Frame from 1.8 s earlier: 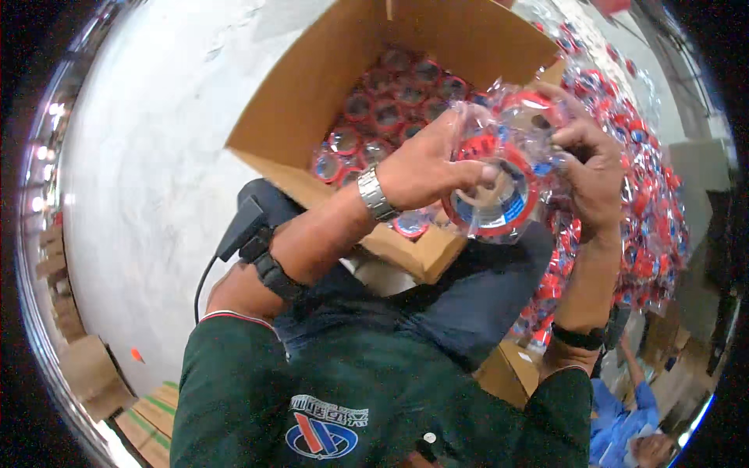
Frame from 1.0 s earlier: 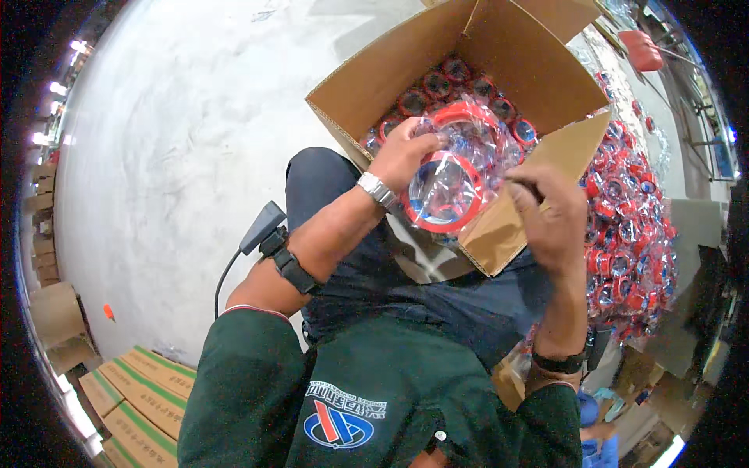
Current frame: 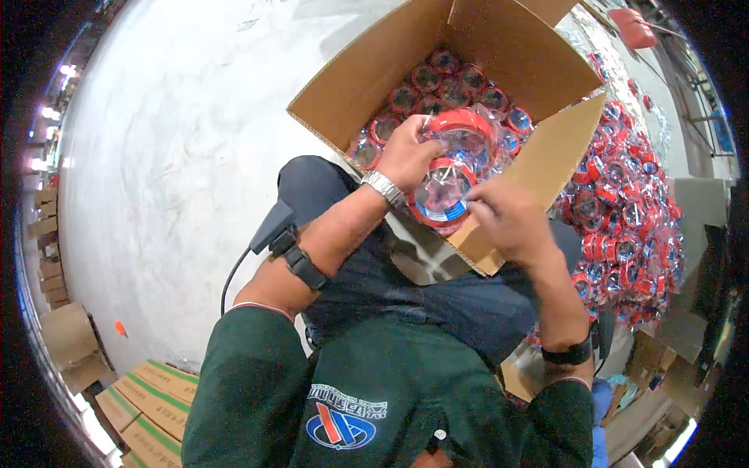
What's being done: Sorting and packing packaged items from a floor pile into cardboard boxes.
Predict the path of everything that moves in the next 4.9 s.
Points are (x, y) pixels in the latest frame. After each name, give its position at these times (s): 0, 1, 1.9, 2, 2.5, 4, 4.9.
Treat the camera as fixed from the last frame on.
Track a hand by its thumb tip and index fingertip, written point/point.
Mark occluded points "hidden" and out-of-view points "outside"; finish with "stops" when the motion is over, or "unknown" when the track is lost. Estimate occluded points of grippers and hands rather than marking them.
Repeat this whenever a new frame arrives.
small metal cutting tool: (465, 202) (569, 136) (593, 156) (596, 154) hidden hidden hidden
bunch of wrapped red tape rolls: (454, 167) (373, 167) stops
left hand: (444, 143)/(440, 127) (374, 157)/(381, 154) (360, 148)/(372, 142) (360, 142)/(367, 138) (362, 155)/(373, 146) (451, 119)/(463, 107) (452, 122)/(464, 109)
right hand: (474, 209)/(477, 198) (574, 140)/(573, 135) (599, 169)/(595, 155) (606, 162)/(601, 156) (606, 136)/(599, 125) (539, 273)/(563, 265) (539, 257)/(540, 256)

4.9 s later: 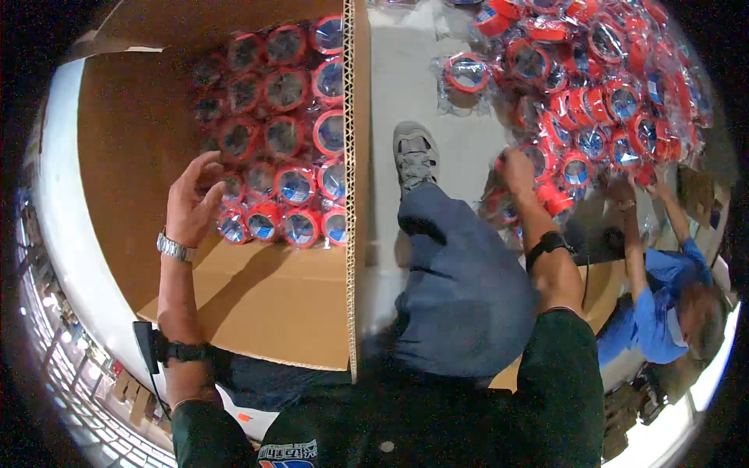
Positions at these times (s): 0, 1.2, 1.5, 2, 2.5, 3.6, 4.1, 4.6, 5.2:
small metal cutting tool: hidden hidden hidden hidden hidden (128, 79) (130, 79) (132, 78) (117, 90)
bunch of wrapped red tape rolls: (527, 161) (173, 133) (173, 131) (374, 145) (138, 272) (240, 171) (250, 185) stops
left hand: (219, 186)/(216, 153) (110, 149)/(129, 98) (135, 144)/(142, 127) (298, 203)/(250, 80) (103, 297)/(104, 258) (225, 168)/(217, 161) (225, 173)/(211, 152) (248, 189)/(240, 171) (229, 186)/(216, 171)
right hand: (502, 162)/(504, 159) (524, 166)/(515, 145) (511, 150)/(509, 147) (578, 56)/(588, 46) (98, 254)/(103, 214) (141, 98)/(149, 93) (138, 86)/(144, 81) (145, 93)/(150, 88) (129, 104)/(133, 98)

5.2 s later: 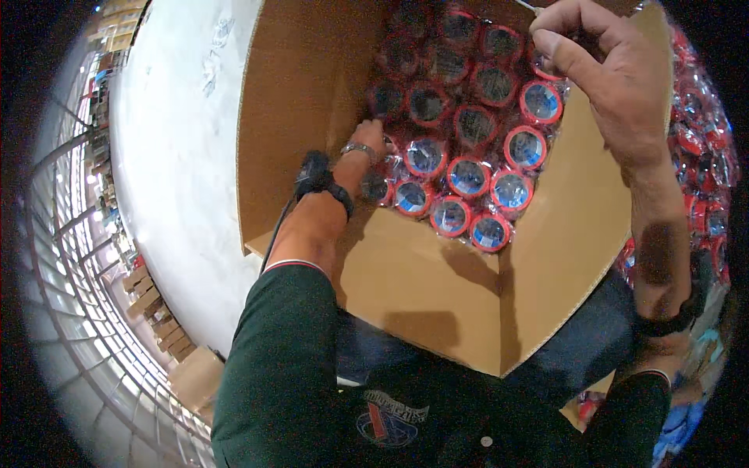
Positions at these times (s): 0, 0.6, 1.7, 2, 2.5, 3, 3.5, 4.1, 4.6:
large open cardboard box: (451, 152) (428, 170) (449, 113) (439, 105) (425, 92) (392, 90) (379, 85) stops
small metal cutting tool: (531, 8) hidden (605, 119) (645, 126) hidden hidden hidden hidden hidden
bunch of wrapped red tape rolls: (410, 154) (386, 166) (386, 166) (386, 166) (386, 166) hidden hidden hidden hidden
low white stool: (477, 321) (477, 321) (477, 321) (477, 321) (477, 321) (477, 321) (497, 299) (511, 284) hidden
left hand: (389, 143)/(379, 122) (339, 287)/(305, 253) (348, 200)/(332, 210) (357, 195)/(335, 201) (341, 220)/(324, 192) (271, 220)/(248, 208) (409, 314)/(407, 305) (424, 284)/(418, 279) (479, 190)/(473, 184)
right hand: (544, 38)/(549, 37) (645, 159)/(652, 149) (598, 144)/(600, 144) (642, 150)/(637, 134) (655, 247)/(653, 246) (597, 309)/(596, 305) (554, 358)/(551, 357) (560, 368)/(557, 366) (553, 353)/(552, 350)

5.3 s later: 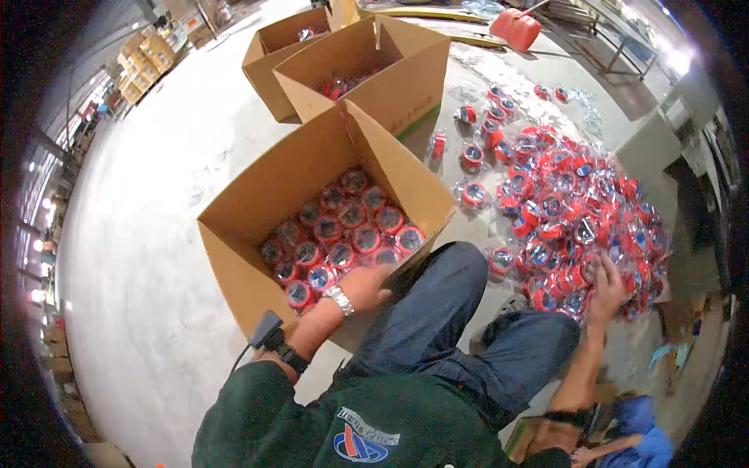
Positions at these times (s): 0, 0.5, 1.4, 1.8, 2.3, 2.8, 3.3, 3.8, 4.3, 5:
small metal cutting tool: hidden (608, 227) (615, 224) (611, 230) hidden hidden hidden hidden (569, 256) (541, 278)
wrapped red tape roll pack: hidden (569, 247) (551, 245) (549, 256) (546, 190) (443, 248) (403, 219) (422, 256) hidden hidden
left hand: (384, 290)/(390, 268) (496, 216)/(504, 190) (555, 246)/(555, 233) (549, 250)/(551, 238) (546, 174)/(546, 172) (432, 246)/(435, 211) (388, 226)/(388, 183) (424, 250)/(415, 235) (547, 196)/(546, 187) (494, 263)/(489, 260)
right hand: (602, 268)/(602, 255) (608, 234)/(609, 225) (615, 227)/(616, 219) (611, 231)/(612, 224) (575, 199)/(576, 193) (506, 225)/(506, 212) (525, 231)/(522, 220) (583, 275)/(583, 274) (569, 257)/(567, 257) (540, 274)/(543, 268)

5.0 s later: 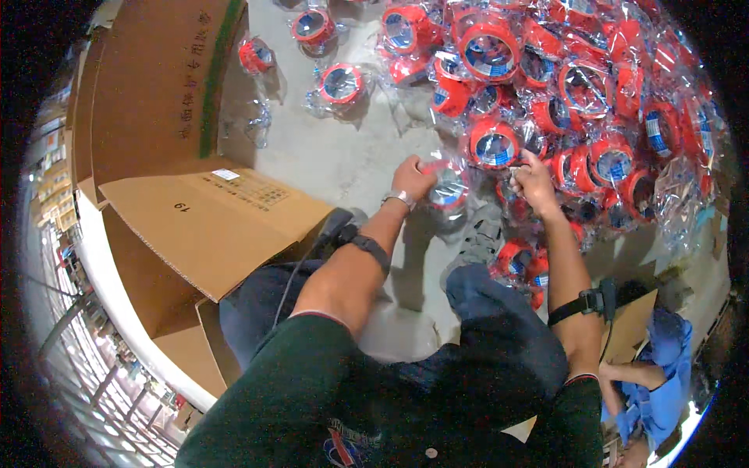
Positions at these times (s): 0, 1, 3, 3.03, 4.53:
wrapped red tape roll pack: (444, 185) (84, 296) hidden hidden (226, 235)
wrapped red tape roll pack: (493, 146) hidden (486, 87) (493, 94) (241, 174)
left hand: (426, 173)/(418, 168) (111, 263)/(95, 239) (479, 101)/(475, 97) (481, 106)/(477, 98) (248, 190)/(255, 192)
right hand: (510, 169)/(516, 149) (526, 195)/(524, 161) (520, 127)/(515, 118) (523, 130)/(518, 121) (559, 204)/(558, 165)

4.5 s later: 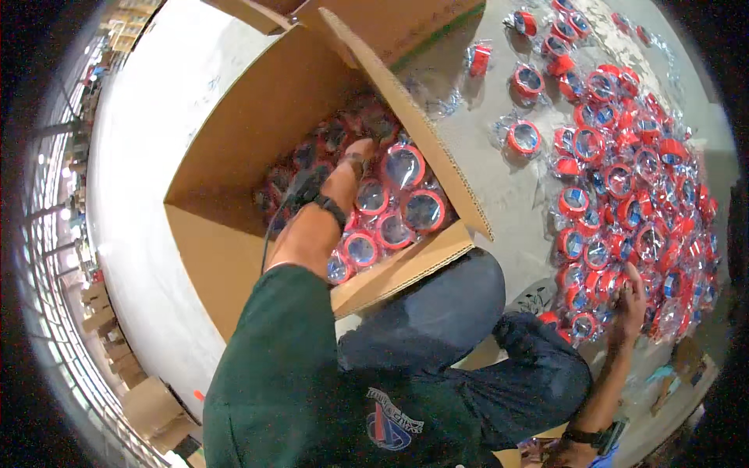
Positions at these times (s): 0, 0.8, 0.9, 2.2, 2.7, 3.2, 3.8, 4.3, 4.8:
wrapped red tape roll pack: (585, 145) (585, 145) (582, 136) (618, 182) (278, 60) (357, 137) hidden hidden hidden
wrapped red tape roll pack: (573, 200) (573, 200) (563, 191) (576, 196) (576, 196) (576, 196) (576, 196) (552, 189) (577, 201)
left hand: (381, 144)/(381, 150) (574, 106)/(572, 73) (581, 140)/(585, 107) (619, 184)/(619, 181) (264, 84)/(251, 39) (359, 134)/(369, 133) (481, 7)/outside (556, 181)/(538, 181) (573, 197)/(572, 197)
right hand: (630, 281)/(630, 265) (590, 224)/(594, 208) (560, 199)/(562, 186) (640, 210)/(637, 199) (657, 242)/(649, 209) (643, 271)/(641, 260) (601, 257)/(600, 245) (576, 227)/(582, 218) (585, 236)/(591, 219)

